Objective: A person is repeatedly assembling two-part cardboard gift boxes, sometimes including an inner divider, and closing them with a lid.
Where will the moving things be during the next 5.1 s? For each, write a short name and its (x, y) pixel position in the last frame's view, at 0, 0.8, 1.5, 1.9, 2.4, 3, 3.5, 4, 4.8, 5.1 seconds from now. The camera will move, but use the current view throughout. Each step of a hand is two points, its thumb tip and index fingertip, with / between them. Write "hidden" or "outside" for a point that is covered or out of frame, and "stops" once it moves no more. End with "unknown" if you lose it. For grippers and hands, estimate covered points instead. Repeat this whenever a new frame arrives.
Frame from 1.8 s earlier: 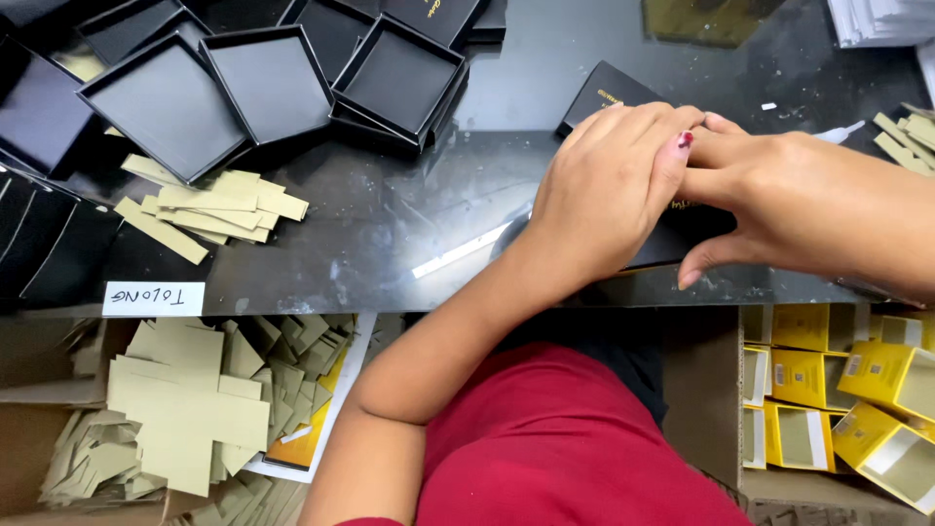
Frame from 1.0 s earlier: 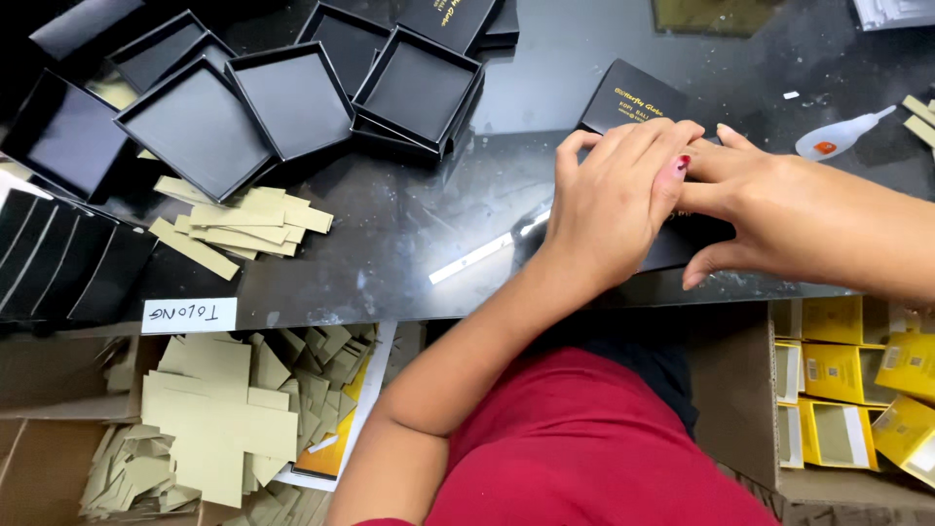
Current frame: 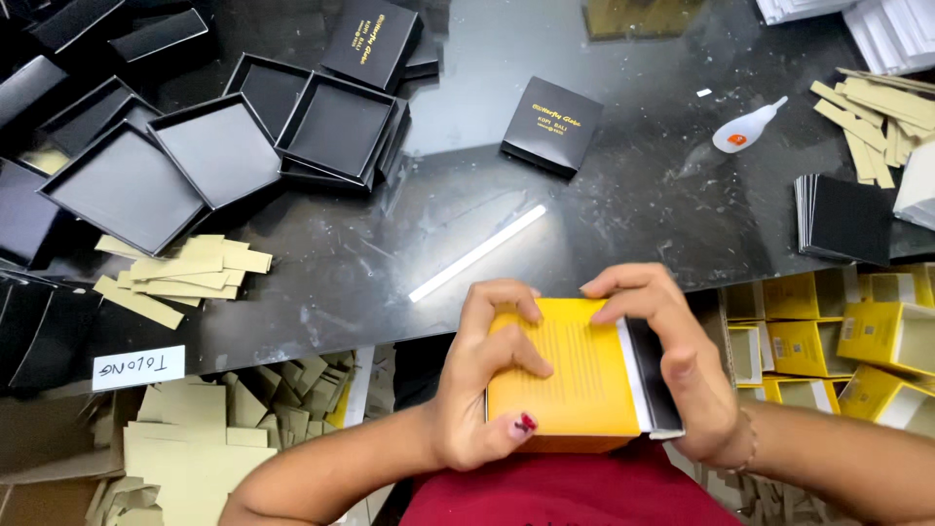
yellow box with white inner liner: (562, 368) (547, 283) (530, 248) (545, 255) (534, 256) (519, 245) (521, 260) (508, 244) (534, 246) (540, 249)
black lid with gold lettering: (653, 373) (617, 259) (601, 249) (593, 265) (608, 248) (560, 211) (560, 211) (560, 211) hidden hidden
left hand: (531, 415)/(544, 356) (491, 253)/(516, 256) (504, 210)/(496, 170) (541, 328)/(552, 193) (539, 315)/(537, 186) (556, 310)/(509, 200) (559, 307)/(515, 216) (522, 309)/(486, 180) (500, 262)/(484, 202) (484, 242)/(485, 199)
right hand: (700, 344)/(604, 321) (621, 176)/(575, 202) (589, 305)/(581, 174) (567, 316)/(587, 207) (610, 308)/(623, 174) (579, 208)/(587, 183) (556, 225)/(590, 266) (545, 297)/(548, 231) (589, 247)/(593, 293) (608, 242)/(601, 281)

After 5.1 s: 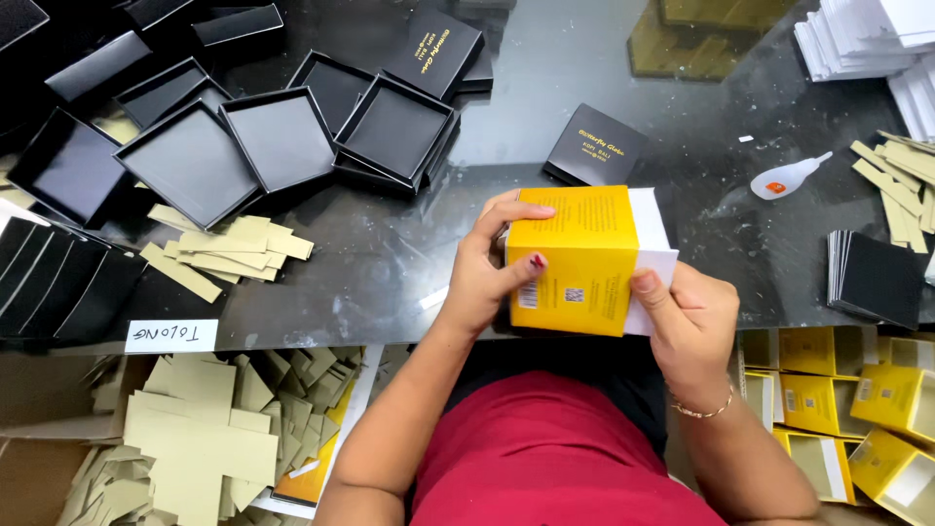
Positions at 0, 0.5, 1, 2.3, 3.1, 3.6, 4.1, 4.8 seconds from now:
yellow box with white inner liner: (587, 262) (562, 236) (577, 273) (573, 250) (523, 266) (521, 259) (506, 236) (576, 286)
black lid with gold lettering: hidden hidden hidden (604, 194) (552, 246) (538, 233) (531, 204) (589, 210)
left hand: (536, 248)/(537, 208) (498, 208)/(519, 207) (586, 351)/(510, 199) (565, 317)/(521, 199) (564, 328)/(513, 193) (566, 274)/(544, 180) (548, 251)/(543, 167) (584, 212)/(586, 173)
right hand: (658, 262)/(643, 300) (612, 286)/(591, 238) (570, 222)/(562, 207) (656, 259)/(605, 127) (618, 322)/(548, 190) (617, 330)/(547, 202) (604, 316)/(543, 200) (603, 271)/(601, 173)

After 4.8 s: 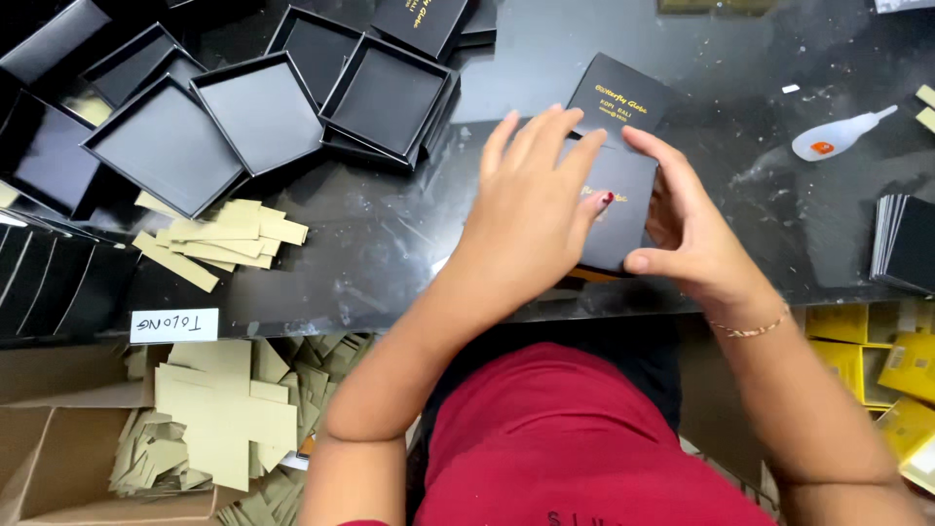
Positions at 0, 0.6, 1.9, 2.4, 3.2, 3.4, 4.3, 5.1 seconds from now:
yellow box with white inner liner: (590, 272) (576, 278) (605, 250) (586, 199) (585, 315) (584, 344) (625, 255) (620, 241)
black lid with gold lettering: (606, 205) (612, 219) (608, 192) (651, 163) (678, 352) (684, 388) (711, 255) (923, 243)
left hand: (602, 189)/(605, 143) (628, 178)/(608, 165) (621, 230)/(628, 169) (627, 247)/(546, 115) (538, 283)/(598, 277) (546, 301)/(594, 313) (580, 200)/(622, 172) (584, 301)/(593, 159)
right hand: (621, 257)/(623, 140) (610, 253)/(620, 168) (639, 221)/(633, 121) (647, 203)/(700, 151) (700, 310)/(637, 220) (723, 291)/(626, 271) (643, 115)/(654, 137) (769, 164)/(791, 95)

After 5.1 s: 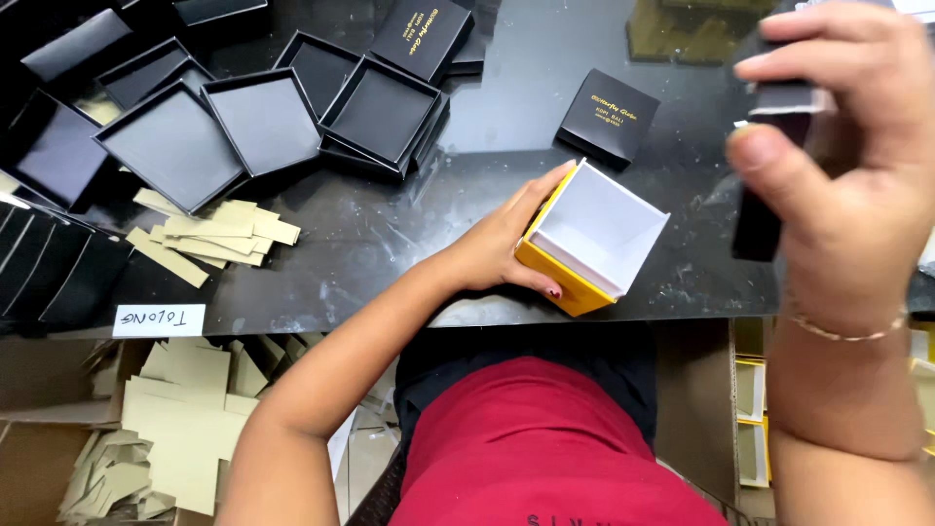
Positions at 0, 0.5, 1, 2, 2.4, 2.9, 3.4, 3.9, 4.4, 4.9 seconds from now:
yellow box with white inner liner: (590, 238) (600, 197) (568, 179) (560, 180) (553, 179) (552, 177) (557, 170) (549, 168) (549, 172) (537, 196)
black lid with gold lettering: (774, 146) (662, 212) (656, 218) stops
small white glue bottle: (779, 160) (779, 160) (779, 160) (729, 162) (578, 199) (571, 199) (652, 181) (744, 192) (757, 203) (757, 209)
left hand: (558, 293)/(566, 165) (595, 256)/(588, 139) (585, 214)/(563, 127) (547, 186)/(548, 197) (552, 183)/(553, 194) (553, 184)/(551, 194) (532, 225)/(528, 204) (524, 224)/(533, 218) (527, 212)/(535, 223) (496, 165)/(497, 179)
right hand: (700, 144)/(716, 92) (639, 205)/(652, 174) (670, 210)/(658, 200) (717, 174)/(727, 150) (607, 194)/(598, 184) (612, 195)/(586, 187) (667, 186)/(660, 171) (739, 196)/(752, 176) (751, 211)/(769, 186) (753, 218)/(769, 192)

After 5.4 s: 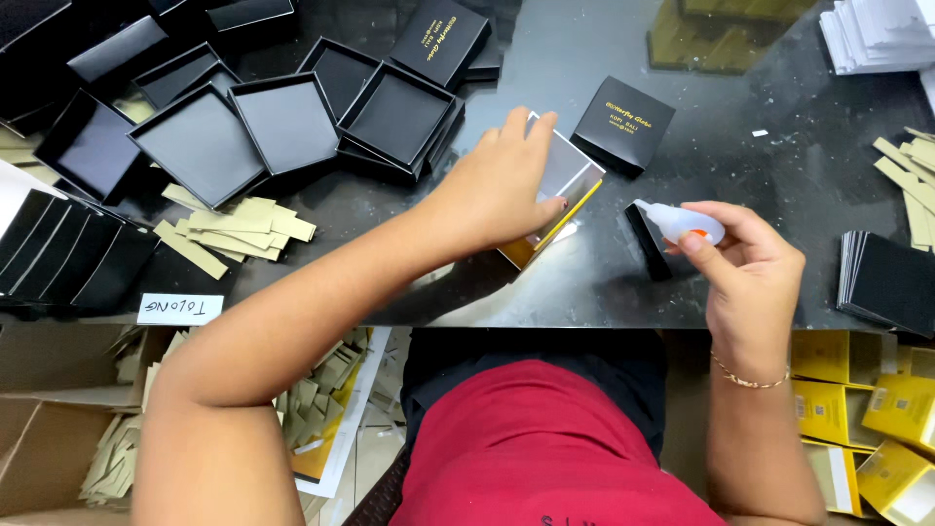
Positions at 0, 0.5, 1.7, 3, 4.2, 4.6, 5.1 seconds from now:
yellow box with white inner liner: (552, 190) (563, 187) (587, 207) (569, 184) (590, 225) (575, 242) (572, 253)
black lid with gold lettering: (654, 241) (654, 241) (654, 241) (654, 241) (697, 199) (567, 195) (558, 208)
small white glue bottle: (682, 222) (598, 213) (710, 212) (796, 165) (780, 165) stops
left hand: (567, 208)/(550, 115) (566, 213)/(541, 186) (552, 244)/(554, 244) (578, 220)/(587, 239) (600, 301)/(507, 211) (597, 295)/(521, 219) (603, 291)/(526, 217)
right hand: (684, 234)/(694, 206) (623, 207)/(613, 193) (717, 216)/(715, 193) (767, 173)/(789, 151) (748, 201)/(690, 155) (604, 248)/(581, 151) (597, 270)/(563, 179)

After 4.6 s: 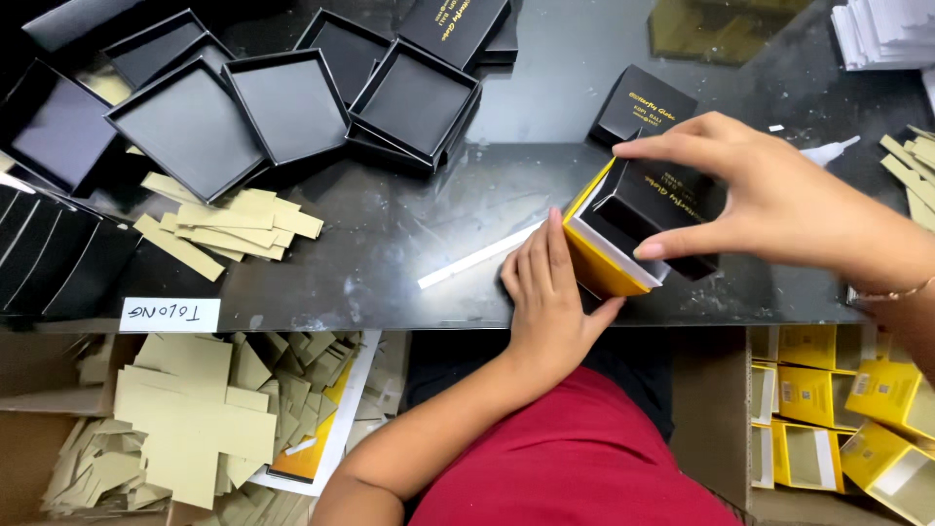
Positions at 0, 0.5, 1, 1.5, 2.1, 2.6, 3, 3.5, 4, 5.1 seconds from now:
yellow box with white inner liner: (608, 241) (604, 252) (605, 256) (593, 223) (613, 243) (627, 205) (606, 239) (616, 237) (622, 274) (608, 242)
black lid with gold lettering: (657, 202) (640, 209) (640, 209) (656, 240) (609, 305) (612, 281) (635, 178) (634, 170) (639, 207) (693, 231)
left hand: (626, 294)/(553, 216) (632, 291)/(557, 215) (600, 244)/(565, 185) (631, 247)/(636, 156) (594, 333)/(619, 230) (617, 265)/(629, 196) (600, 211)/(594, 92) (618, 193)/(607, 138) (628, 246)/(609, 181) (619, 279)/(574, 194)
right hand: (649, 249)/(622, 145) (634, 271)/(596, 174) (626, 271)/(617, 166) (718, 206)/(687, 183) (612, 339)/(635, 206) (631, 272)/(635, 181) (679, 164)/(644, 126) (647, 262)/(681, 148) (650, 278)/(692, 190) (653, 241)/(694, 157)

